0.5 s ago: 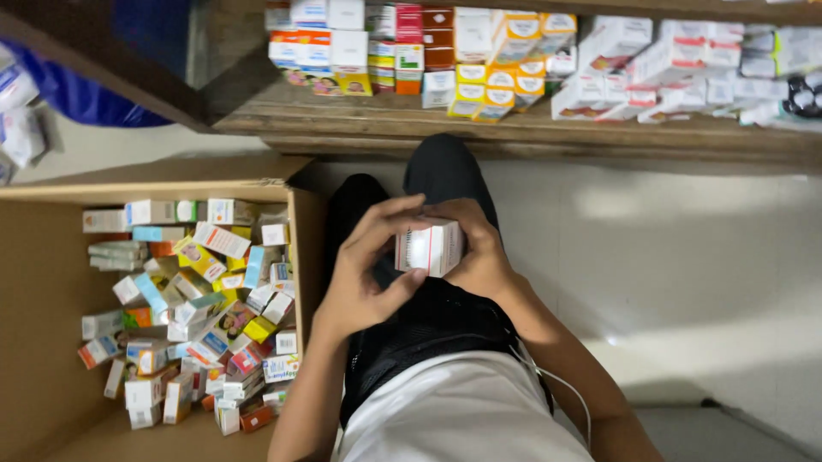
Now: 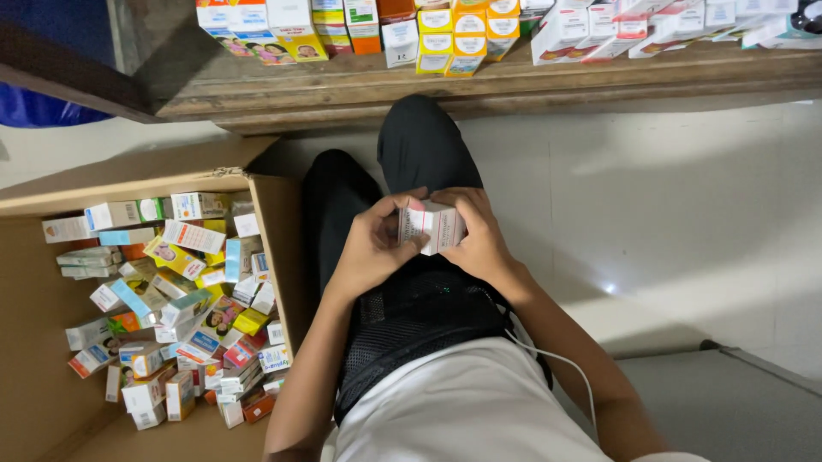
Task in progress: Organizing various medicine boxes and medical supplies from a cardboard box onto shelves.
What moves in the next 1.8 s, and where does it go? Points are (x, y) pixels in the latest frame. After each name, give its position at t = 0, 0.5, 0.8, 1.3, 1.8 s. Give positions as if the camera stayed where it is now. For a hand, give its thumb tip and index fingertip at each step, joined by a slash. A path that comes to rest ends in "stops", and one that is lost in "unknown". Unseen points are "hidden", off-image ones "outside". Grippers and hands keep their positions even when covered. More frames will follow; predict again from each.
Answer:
white medicine box with red stripe: (432, 228) (414, 225) (434, 214) (501, 182) (520, 187)
left hand: (422, 240)/(421, 208) (399, 241)/(376, 198) (384, 223)/(384, 179) (444, 182)/(452, 171) (387, 170)/(448, 170)
right hand: (427, 245)/(435, 203) (426, 232)/(417, 197) (433, 221)/(441, 182) (555, 177)/(502, 141) (542, 194)/(621, 144)

